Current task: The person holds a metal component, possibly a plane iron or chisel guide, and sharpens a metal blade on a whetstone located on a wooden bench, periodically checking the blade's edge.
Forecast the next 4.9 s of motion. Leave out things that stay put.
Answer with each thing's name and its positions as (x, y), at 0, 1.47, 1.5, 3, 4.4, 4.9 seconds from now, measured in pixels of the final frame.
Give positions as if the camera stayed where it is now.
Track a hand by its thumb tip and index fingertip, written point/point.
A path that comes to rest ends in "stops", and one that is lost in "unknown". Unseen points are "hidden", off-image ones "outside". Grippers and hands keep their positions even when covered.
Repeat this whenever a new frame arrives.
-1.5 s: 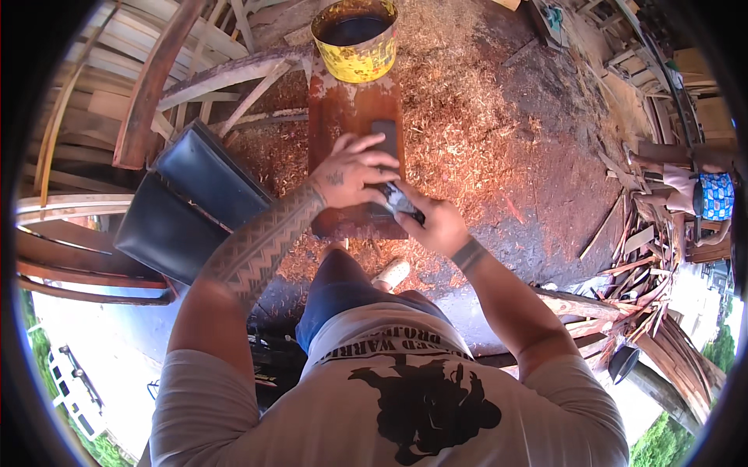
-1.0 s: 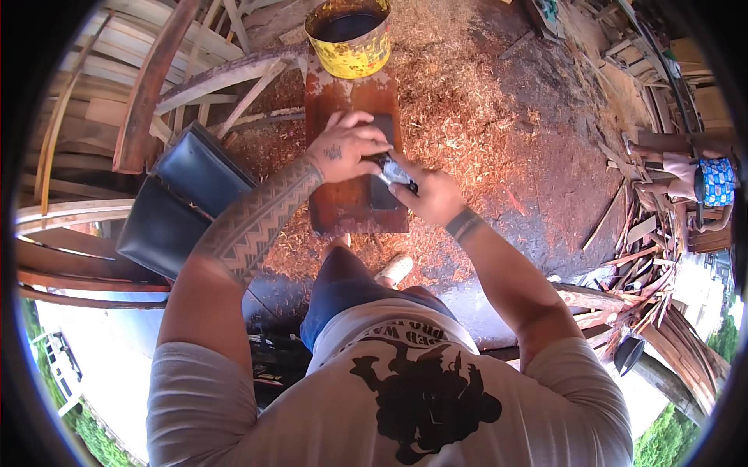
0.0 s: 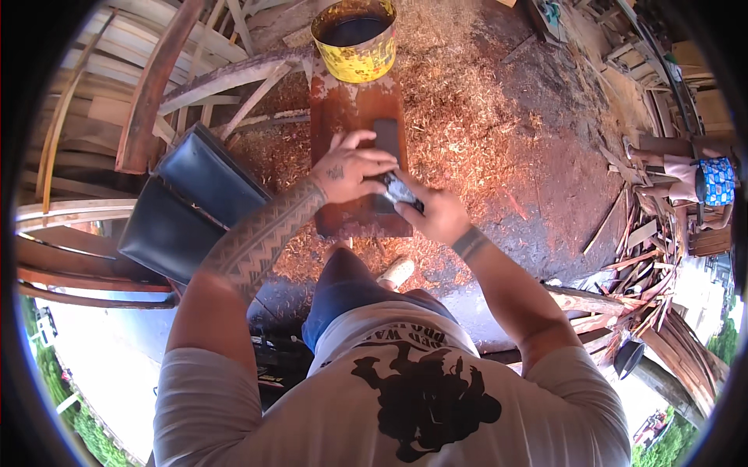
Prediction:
metal sharpening jig with planer blades: (400, 191) (391, 171) (388, 166) (402, 197) (381, 176) (381, 179)
left hand: (379, 194)/(392, 168) (377, 178)/(385, 153) (373, 168)/(381, 143) (383, 200)/(390, 177) (366, 183)/(369, 159) (363, 181)/(377, 156)
right hand: (402, 209)/(400, 172) (396, 191)/(392, 156) (392, 184)/(388, 149) (400, 210)/(398, 173) (383, 193)/(378, 158) (386, 199)/(383, 160)

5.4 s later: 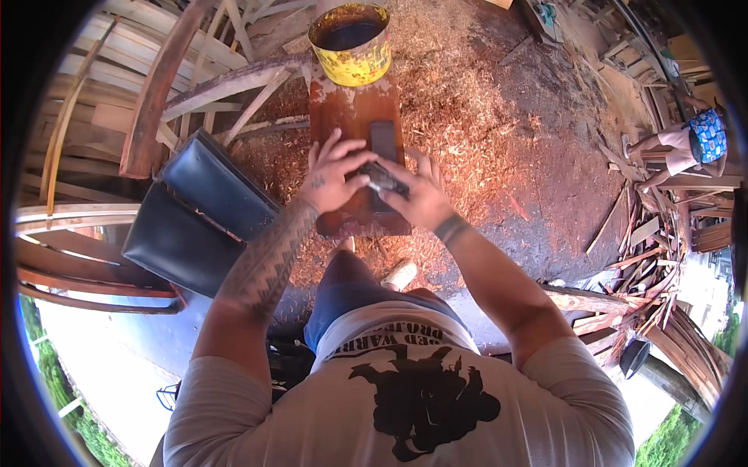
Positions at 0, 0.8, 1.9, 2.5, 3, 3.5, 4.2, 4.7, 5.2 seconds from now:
left hand: (364, 180)/(372, 158) (369, 195)/(376, 172) (366, 185)/(371, 164) (365, 186)/(370, 165) (360, 185)/(365, 162) (362, 188)/(370, 166) (355, 168)/(362, 147) (362, 183)/(368, 162) (355, 175)/(359, 154)

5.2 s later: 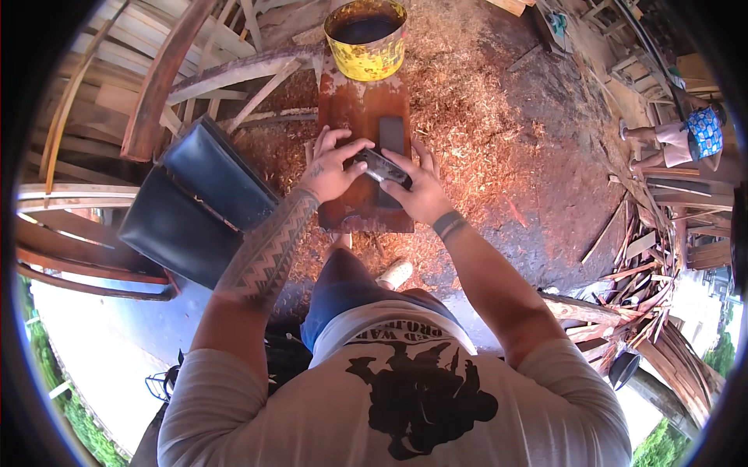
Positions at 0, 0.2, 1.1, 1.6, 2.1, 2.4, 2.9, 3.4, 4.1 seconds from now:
metal sharpening jig with planer blades: (383, 168) (387, 172) (392, 193) (385, 165) (384, 186) (385, 185) (389, 165) (401, 196) (396, 166)
left hand: (363, 168)/(370, 147) (368, 172)/(375, 151) (374, 193)/(381, 172) (366, 167)/(375, 146) (363, 187)/(370, 166) (363, 185)/(371, 164) (371, 164)/(378, 144) (381, 194)/(388, 173) (378, 174)/(385, 153)
right hand: (386, 186)/(387, 153) (390, 192)/(389, 158) (397, 206)/(397, 173) (387, 187)/(390, 153) (385, 199)/(384, 164) (385, 203)/(384, 169) (391, 184)/(392, 150) (402, 203)/(403, 171) (398, 192)/(402, 160)

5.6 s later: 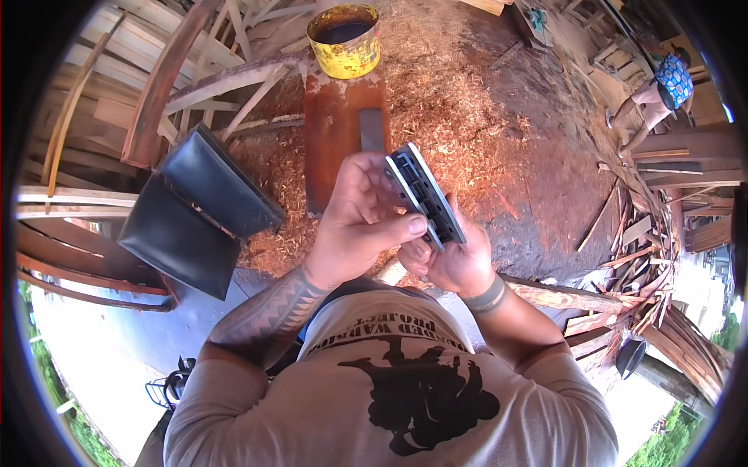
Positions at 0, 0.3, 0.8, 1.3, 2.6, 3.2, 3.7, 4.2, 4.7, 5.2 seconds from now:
metal sharpening jig with planer blades: (425, 196) (422, 197) (418, 205) (422, 204) (418, 202) (435, 200) (437, 200) (434, 195) (430, 189) (411, 190)
left hand: (419, 220)/(392, 162) (437, 234)/(389, 166) (395, 182)/(381, 171) (409, 189)/(388, 166) (404, 195)/(384, 170) (453, 252)/(399, 150) (451, 255)/(404, 148) (449, 254)/(404, 144) (440, 248)/(399, 141) (445, 218)/(397, 150)
right hand: (458, 194)/(400, 185) (460, 200)/(396, 201) (456, 196)/(394, 217) (458, 195)/(398, 211) (452, 191)/(399, 205) (454, 202)/(400, 201) (475, 215)/(429, 197) (469, 210)/(418, 192) (455, 197)/(405, 202) (443, 191)/(396, 181)

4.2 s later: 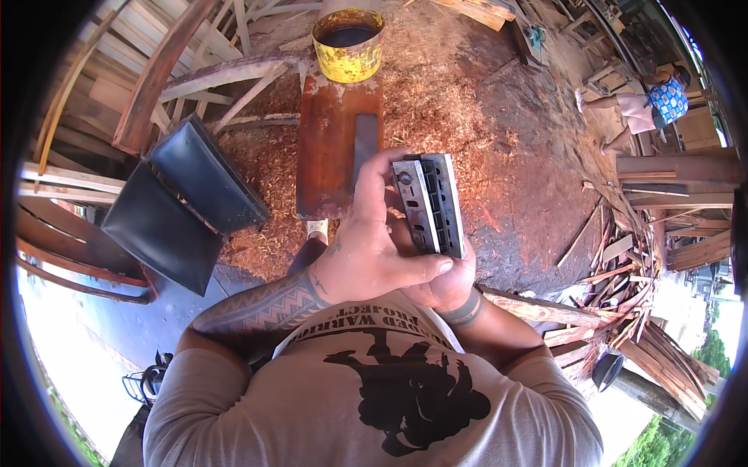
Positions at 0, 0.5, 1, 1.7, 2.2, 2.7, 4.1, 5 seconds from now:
metal sharpening jig with planer blades: (429, 205) (425, 199) (406, 199) (400, 195) (375, 188) (359, 186) hidden (383, 128)
left hand: (440, 263)/(404, 154) (431, 257)/(399, 150) (439, 228)/(395, 159) (422, 203)/(388, 153) (376, 166)/(367, 149) (351, 152)/(352, 142) (367, 212)/(358, 162) (352, 163)/(346, 133)
right hand: (460, 222)/(414, 202) (448, 209)/(400, 211) (436, 202)/(391, 189) (443, 199)/(385, 203) (410, 184)/(366, 170) (385, 176)/(352, 164) (358, 32)/(364, 32) (390, 137)/(402, 124)

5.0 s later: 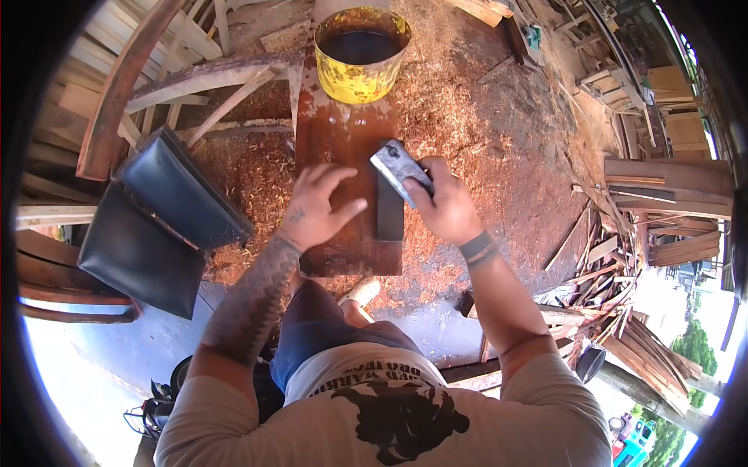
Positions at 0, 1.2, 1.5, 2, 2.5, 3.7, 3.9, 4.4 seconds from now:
metal sharpening jig with planer blades: (401, 170) (393, 227) (391, 229) (383, 199) (386, 226) (379, 220) (380, 194) (383, 223)
left hand: (362, 210)/(353, 171) (373, 227)/(384, 198) (372, 231)/(382, 203) (364, 196)/(374, 172) (363, 226)/(375, 202) (357, 219)/(370, 196) unknown
right hand: (410, 184)/(423, 166) (393, 238)/(397, 195) (394, 240)/(395, 200) (385, 225)/(388, 185) (385, 243)/(387, 205) (380, 236)/(385, 193) (377, 213)/(383, 170) (384, 234)/(388, 196)

